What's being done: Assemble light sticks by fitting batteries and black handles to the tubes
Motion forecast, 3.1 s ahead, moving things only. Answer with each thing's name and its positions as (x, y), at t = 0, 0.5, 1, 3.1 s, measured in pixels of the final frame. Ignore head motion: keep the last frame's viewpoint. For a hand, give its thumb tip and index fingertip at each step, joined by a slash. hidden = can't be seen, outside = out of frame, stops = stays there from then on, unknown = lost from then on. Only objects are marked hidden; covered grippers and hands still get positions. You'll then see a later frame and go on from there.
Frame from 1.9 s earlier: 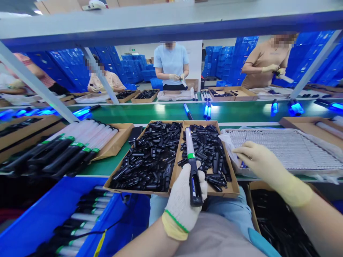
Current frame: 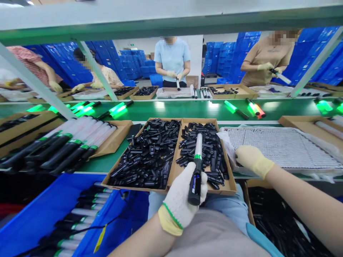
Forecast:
light stick with black handle: (198, 166) (200, 168) (164, 167) (159, 159)
purple battery: (193, 185) (197, 189) (162, 193) hidden
purple battery: hidden (203, 189) (159, 198) hidden
left hand: (195, 166)/(202, 172) (198, 165)/(202, 170) (160, 169)/(165, 170) unknown
right hand: (233, 159)/(240, 160) (218, 183)/(211, 188) (178, 193)/(158, 190) (168, 176)/(162, 162)

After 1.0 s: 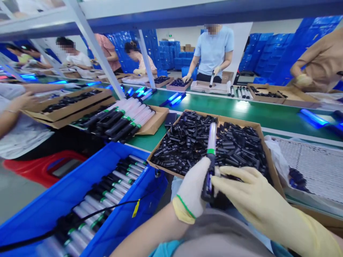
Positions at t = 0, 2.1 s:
light stick with black handle: (211, 158) (211, 149)
right hand: (233, 189)/(213, 179) (219, 169)/(216, 153)

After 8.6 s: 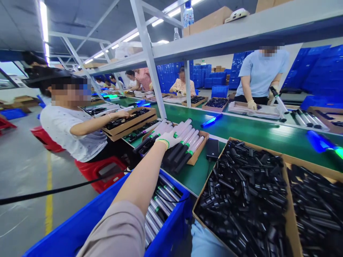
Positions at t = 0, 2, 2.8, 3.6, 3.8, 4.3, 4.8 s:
left hand: (177, 138)/(175, 135) outside outside outside outside outside outside

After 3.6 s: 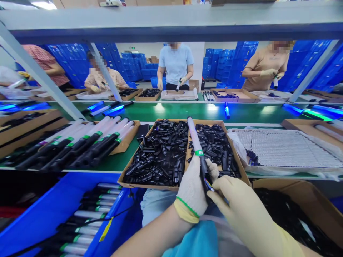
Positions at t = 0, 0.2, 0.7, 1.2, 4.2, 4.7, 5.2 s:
light stick with black handle: (199, 156) (201, 156) (207, 152) (214, 158) (205, 159) (187, 158) (151, 153)
purple battery: (210, 186) (208, 184) (208, 176) (212, 182) (202, 177) (176, 176) (151, 174)
purple battery: hidden hidden hidden hidden (222, 164) (189, 175) (155, 173)
left hand: (197, 156)/(208, 162) (198, 155)/(208, 160) (206, 151)/(215, 156) (209, 153)/(220, 163) (203, 154)/(209, 162) (186, 155)/(193, 161) (149, 151)/(158, 155)
right hand: (211, 190)/(216, 196) (212, 184)/(216, 195) (248, 154)/(247, 159) (249, 157)/(252, 161) (228, 166)/(222, 164) (191, 176)/(188, 168) (183, 163)/(176, 158)

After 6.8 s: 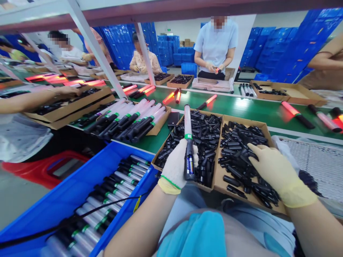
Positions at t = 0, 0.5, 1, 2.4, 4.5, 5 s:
light stick with black handle: (189, 141) (187, 142) (199, 146) (207, 144) hidden hidden
light stick with black handle: hidden hidden hidden hidden (210, 125) (249, 148)
purple battery: (188, 165) (186, 168) (198, 172) hidden hidden hidden
purple battery: (191, 165) (190, 168) (202, 172) hidden hidden hidden
black battery cover: hidden hidden (207, 157) (214, 174) hidden hidden
left hand: (186, 141)/(194, 146) (185, 142)/(195, 149) (197, 145)/(205, 151) (223, 157)/(217, 151) (209, 135)/(209, 141) (254, 163)/(254, 168)
right hand: (247, 153)/(242, 147) (206, 156)/(209, 153) (213, 164)/(209, 161) (221, 172)/(222, 159) (300, 177)/(298, 182) (303, 178)/(303, 182)

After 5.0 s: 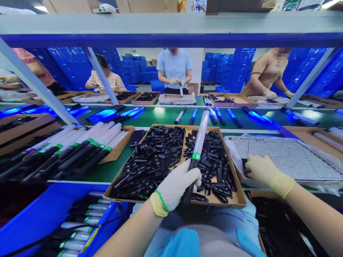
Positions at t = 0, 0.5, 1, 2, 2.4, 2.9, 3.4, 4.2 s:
light stick with black handle: (196, 157) (201, 159) (198, 160) (194, 159) (193, 158) (196, 162) (199, 162) (198, 164)
purple battery: hidden (205, 183) (201, 183) (195, 185) (194, 183) (197, 187) stops
purple battery: hidden hidden hidden hidden hidden hidden (239, 158) (202, 185)
left hand: (200, 170)/(202, 175) (198, 163)/(209, 173) (194, 166)/(204, 167) (194, 163)/(200, 162) (193, 163)/(200, 163) (193, 165)/(203, 166) (197, 165)/(206, 165) (194, 165)/(203, 167)
right hand: (250, 170)/(251, 173) (212, 187)/(209, 187) (205, 188)/(204, 188) (243, 160)/(238, 154) (245, 156)/(240, 155) (239, 159)/(238, 160) (237, 151)/(236, 152) (207, 197)/(198, 188)

